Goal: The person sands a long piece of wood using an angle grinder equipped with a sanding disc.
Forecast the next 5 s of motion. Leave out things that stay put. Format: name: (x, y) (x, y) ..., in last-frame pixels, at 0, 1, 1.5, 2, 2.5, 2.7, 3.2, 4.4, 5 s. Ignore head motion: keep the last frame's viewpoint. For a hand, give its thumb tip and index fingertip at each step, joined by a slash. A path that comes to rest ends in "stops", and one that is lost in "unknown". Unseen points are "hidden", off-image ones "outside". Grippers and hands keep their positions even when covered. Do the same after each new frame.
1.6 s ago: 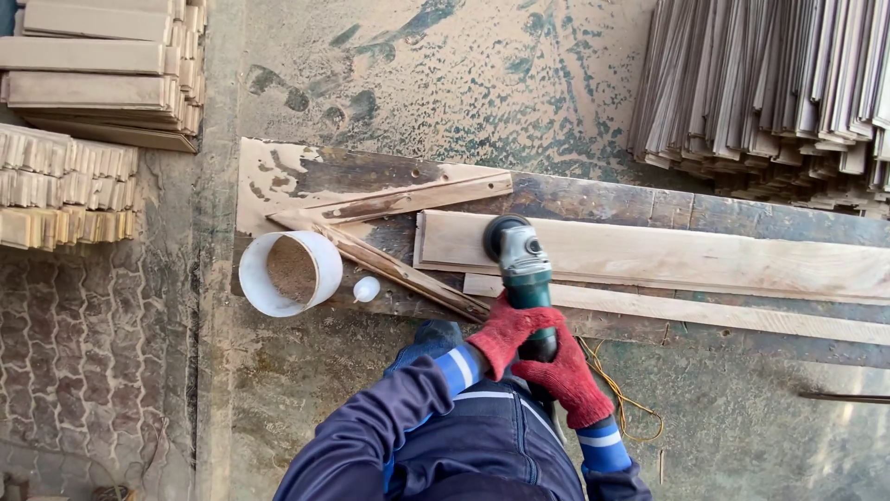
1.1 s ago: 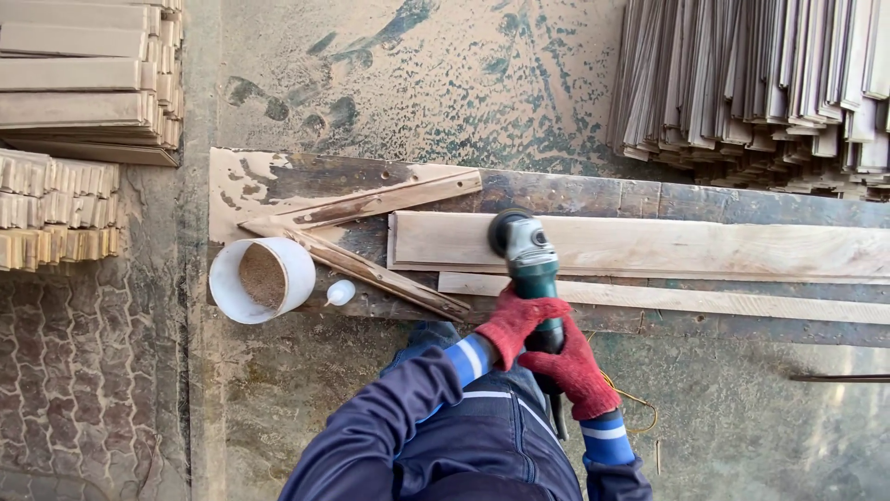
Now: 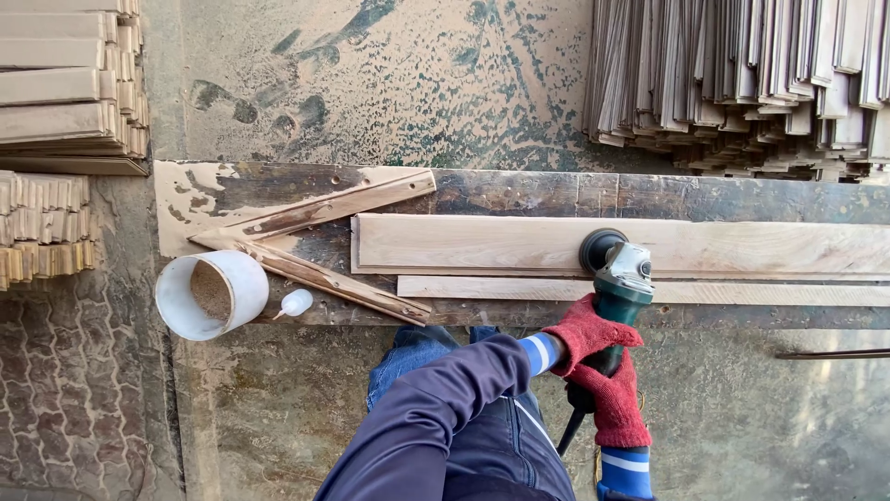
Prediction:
teal angle grinder with sanding disc: (619, 296) (413, 293) (522, 297) (642, 305) (562, 293) (493, 288) (450, 273) (524, 275) (399, 284)
left hand: (638, 340)/(614, 312) (436, 318)/(439, 307) (546, 325)/(544, 310) (661, 338)/(652, 318) (587, 321)/(583, 306) (517, 312)/(518, 304) (472, 290)/(479, 283) (549, 304)/(542, 282) (423, 303)/(428, 294)
right hand: (577, 369)/(591, 346) (425, 381)/(446, 321) (505, 385)/(525, 339) (593, 378)/(609, 357) (540, 370)/(557, 343) (492, 371)/(507, 324) (470, 361)/(479, 299) (509, 358)/(524, 328) (410, 367)/(431, 313)

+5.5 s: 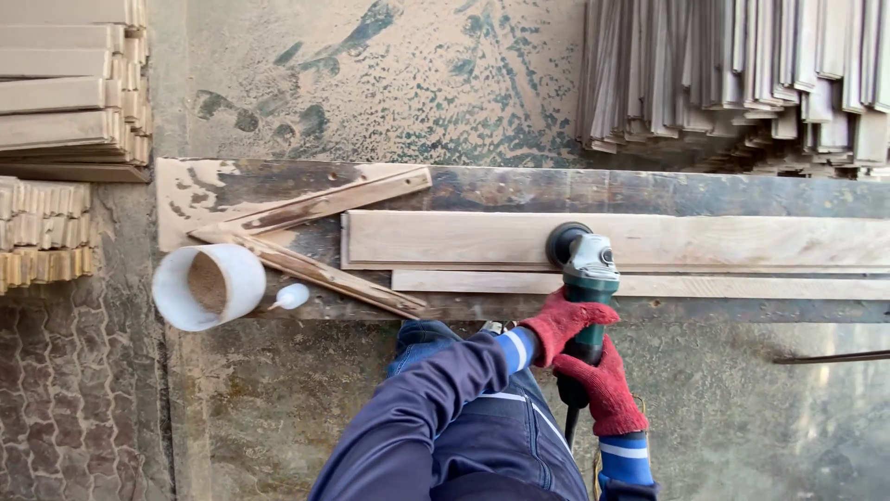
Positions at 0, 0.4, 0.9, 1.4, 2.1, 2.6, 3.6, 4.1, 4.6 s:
teal angle grinder with sanding disc: (588, 289) (618, 280) (528, 263) (665, 270) (566, 273) (446, 271) (771, 478) outside (803, 496)
long wide wooden plank: (626, 242) (626, 242) (626, 242) (626, 242) (626, 242) (626, 242) (598, 218) (634, 172) outside
left hand: (609, 313)/(605, 299) (643, 308)/(633, 293) (556, 283)/(555, 274) (690, 297)/(681, 286) (592, 295)/(588, 282) (475, 288)/(473, 276) (625, 260)/(643, 165) (648, 191)/(630, 173) outside
right hand: (558, 361)/(570, 339) (598, 339)/(602, 319) (539, 332)/(542, 275) (641, 324)/(641, 304) (566, 334)/(562, 301) (470, 334)/(476, 267) (719, 482)/(714, 459) outside (752, 496)/(752, 469)

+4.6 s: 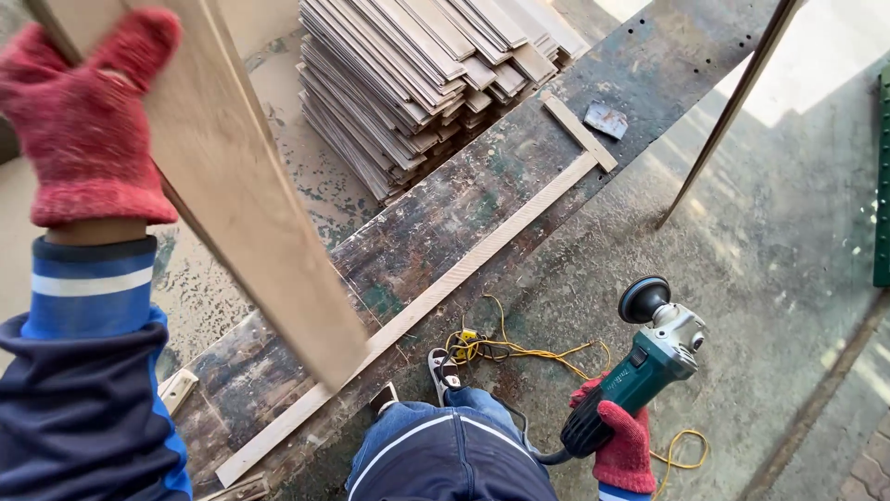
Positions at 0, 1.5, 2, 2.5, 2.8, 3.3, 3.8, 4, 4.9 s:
teal angle grinder with sanding disc: (642, 370) (577, 313) (585, 313) (570, 311) (553, 308) (514, 282) (373, 361) (308, 404) (308, 395)
long wide wooden plank: (195, 125) (339, 309) (333, 305) (336, 299) (324, 301) (370, 272) (342, 304) (319, 329) (338, 318)
left hand: (147, 59)/(124, 35) (369, 285)/(380, 309) (288, 386)/(228, 373) (301, 367)/(265, 339) (344, 276)/(317, 269) (271, 362)/(233, 370) (221, 456)/(221, 462) (217, 470)/(207, 474) (327, 408)/(333, 385)
right hand: (603, 409)/(606, 376) (558, 367)/(554, 333) (559, 362)/(557, 332) (548, 360)/(547, 329) (531, 358)/(529, 328) (493, 347)/(483, 318) (377, 421)/(378, 381) (317, 465)/(323, 434) (326, 466)/(332, 430)

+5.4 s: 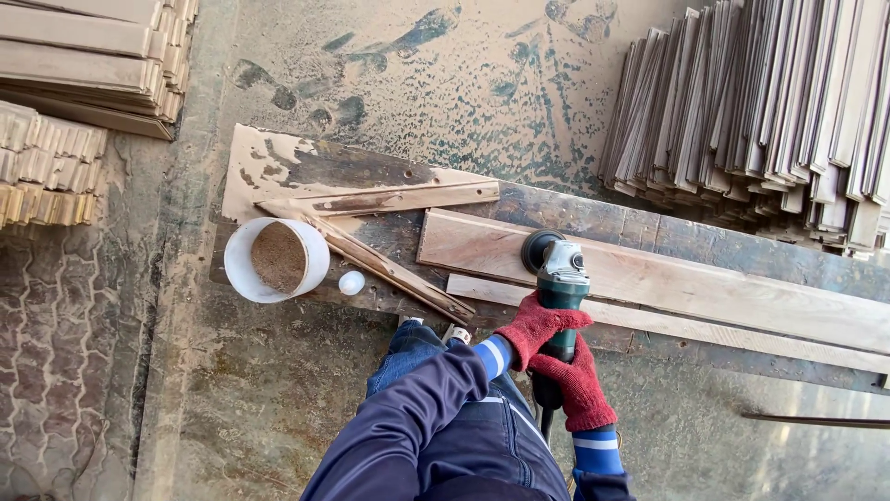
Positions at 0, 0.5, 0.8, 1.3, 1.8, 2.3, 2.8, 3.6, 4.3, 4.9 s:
teal angle grinder with sanding disc: (560, 294) (514, 281) (481, 274) (451, 283) (468, 252) (485, 269) (592, 301) (457, 280) (552, 311) (450, 280)
left hand: (586, 321)/(575, 300) (539, 304)/(530, 290) (507, 295)/(500, 281) (480, 300)/(473, 289) (497, 266)/(491, 257) (512, 287)/(507, 277) (611, 331)/(599, 315) (490, 294)/(486, 283) (573, 343)/(567, 322) (483, 297)/(478, 290)
right hand: (536, 359)/(545, 335) (496, 349)/(505, 327) (469, 344)/(482, 311) (455, 357)/(462, 314) (465, 324)/(472, 291) (479, 341)/(487, 311) (553, 359)/(564, 343) (458, 355)/(466, 312) (523, 380)/(535, 356) (454, 353)/(461, 311)

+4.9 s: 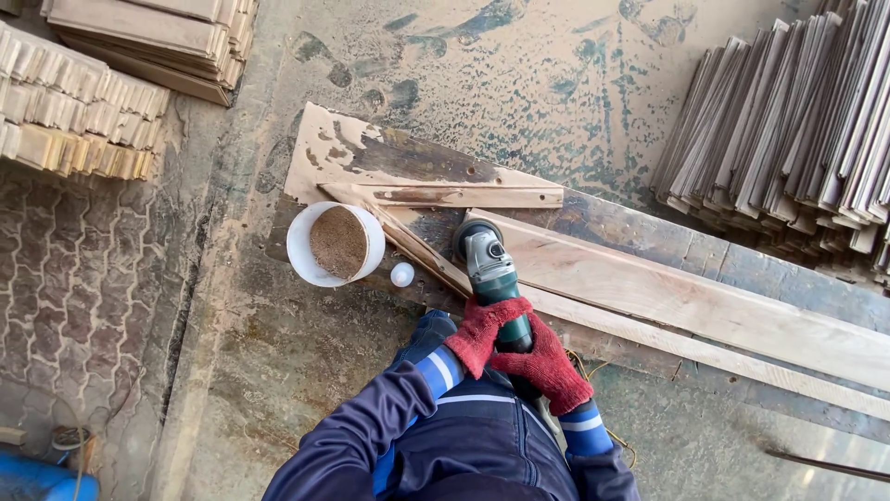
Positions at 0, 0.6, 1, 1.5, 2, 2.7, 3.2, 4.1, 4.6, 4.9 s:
teal angle grinder with sanding disc: (495, 285) (647, 322) (563, 294) (524, 282) (547, 292) (647, 314) (610, 303) (519, 286) (681, 318) (724, 328)
left hand: (529, 307)/(521, 298) (669, 358)/(658, 337) (589, 323)/(580, 306) (550, 301)/(541, 289) (575, 320)/(565, 308) (667, 342)/(656, 321) (635, 336)/(625, 319) (548, 307)/(538, 294) (707, 342)/(694, 328) (750, 362)/(733, 346)
right hand: (494, 360)/(502, 318) (604, 379)/(612, 362) (540, 363)/(550, 332) (516, 354)/(524, 321) (528, 365)/(537, 332) (609, 373)/(614, 354) (577, 369)/(585, 345) (513, 363)/(518, 324) (654, 381)/(656, 356) (687, 391)/(689, 369)

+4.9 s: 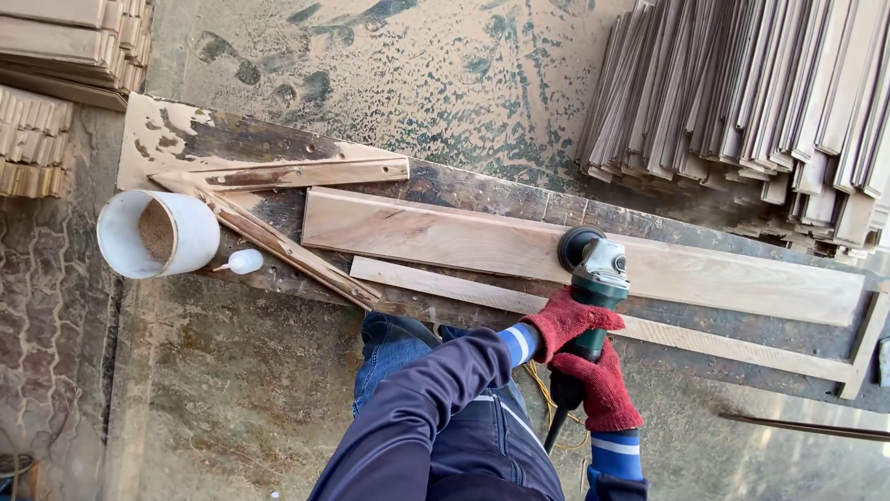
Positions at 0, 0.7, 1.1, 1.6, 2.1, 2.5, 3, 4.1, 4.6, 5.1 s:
teal angle grinder with sanding disc: (597, 292) (453, 269) (383, 276) (471, 296) (369, 274) (395, 267) (402, 269) (348, 263) (493, 279) (435, 290)
left hand: (617, 325)/(610, 310) (476, 291)/(473, 277) (409, 294)/(412, 285) (490, 324)/(490, 306) (388, 292)/(394, 280) (410, 283)/(417, 278) (415, 297)/(424, 289) (370, 271)/(376, 265) (507, 305)/(509, 291) (450, 314)/(458, 312)
right hand: (562, 361)/(570, 339) (445, 345)/(455, 309) (388, 353)/(398, 308) (450, 370)/(463, 337) (375, 353)/(380, 301) (393, 347)/(406, 308) (398, 347)/(413, 314) (367, 335)/(369, 287) (468, 349)/(479, 323) (421, 368)/(436, 313)

